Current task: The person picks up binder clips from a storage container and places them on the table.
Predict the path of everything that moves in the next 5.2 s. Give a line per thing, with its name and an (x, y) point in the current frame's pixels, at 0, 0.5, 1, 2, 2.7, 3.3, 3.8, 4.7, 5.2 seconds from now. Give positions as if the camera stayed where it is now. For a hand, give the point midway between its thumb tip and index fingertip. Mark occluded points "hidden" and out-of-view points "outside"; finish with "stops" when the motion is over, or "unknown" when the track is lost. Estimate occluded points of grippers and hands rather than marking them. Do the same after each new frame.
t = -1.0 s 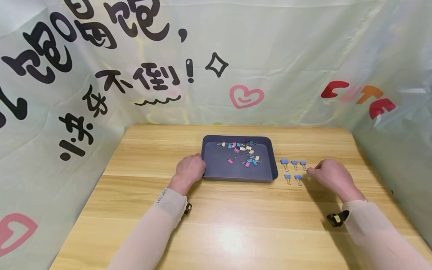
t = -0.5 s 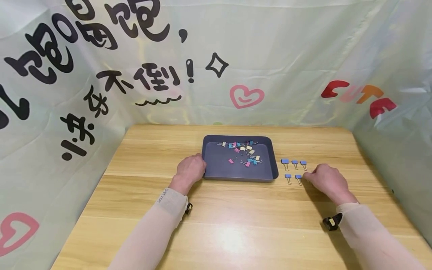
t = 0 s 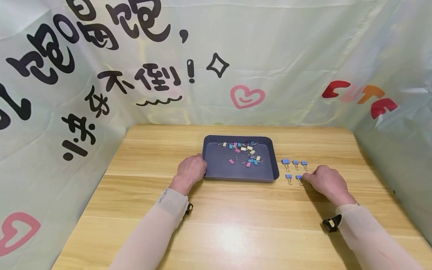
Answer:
teal binder clip: (255, 163) (255, 163) (255, 163) (256, 162) (265, 157) (288, 172) (288, 187) stops
right hand: (315, 181) (304, 162) (262, 157) (259, 163) (272, 158) (295, 176) (297, 194) (298, 191) (293, 167)

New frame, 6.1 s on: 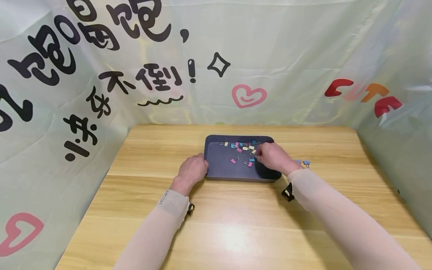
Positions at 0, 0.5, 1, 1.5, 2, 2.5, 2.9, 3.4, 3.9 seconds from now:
teal binder clip: (252, 160) (252, 160) (252, 160) (250, 161) (253, 159) (271, 156) (292, 164) (304, 184) (305, 190)
right hand: (261, 157) (259, 161) (254, 161) (253, 163) (257, 161) (276, 158) (298, 168) (310, 187) (311, 194)

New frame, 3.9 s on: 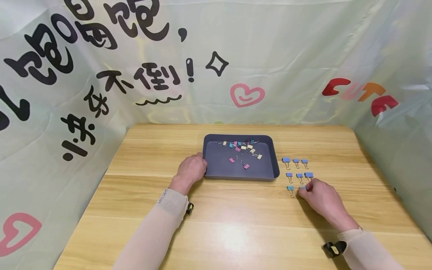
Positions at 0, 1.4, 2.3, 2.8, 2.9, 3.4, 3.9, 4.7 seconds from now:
teal binder clip: (252, 142) (252, 142) (252, 142) (254, 144) (254, 144) hidden hidden (267, 147)
right hand: (308, 193) (285, 152) (261, 145) (261, 145) (260, 144) (258, 148) (257, 148) (274, 150)

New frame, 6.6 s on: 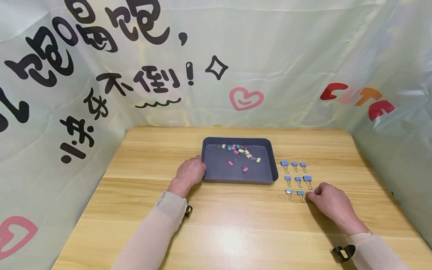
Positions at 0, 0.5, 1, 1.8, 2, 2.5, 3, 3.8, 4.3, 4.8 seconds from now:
right hand: (317, 195) (317, 194) (305, 173) (247, 144) (247, 143) (245, 147) (250, 152) (244, 152) (243, 154) (251, 150)

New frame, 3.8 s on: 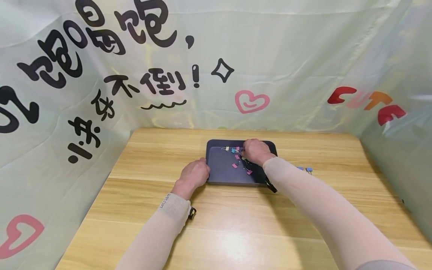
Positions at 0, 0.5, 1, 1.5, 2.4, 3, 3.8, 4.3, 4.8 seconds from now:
teal binder clip: (242, 153) (242, 155) (248, 150) (276, 161) (284, 197) stops
right hand: (249, 155) (247, 157) (256, 153) (284, 165) (292, 204) (290, 204) (299, 171) (250, 151) (238, 151)

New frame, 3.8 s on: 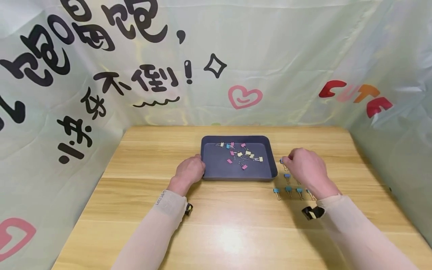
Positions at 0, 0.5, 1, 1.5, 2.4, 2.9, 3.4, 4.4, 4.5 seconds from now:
teal binder clip: (228, 146) (228, 146) (228, 146) (229, 146) (247, 142) (266, 181) (266, 192) stops
right hand: (292, 164) (245, 146) (232, 147) (233, 150) (257, 145) (271, 183) (272, 196) (282, 161) (281, 161)

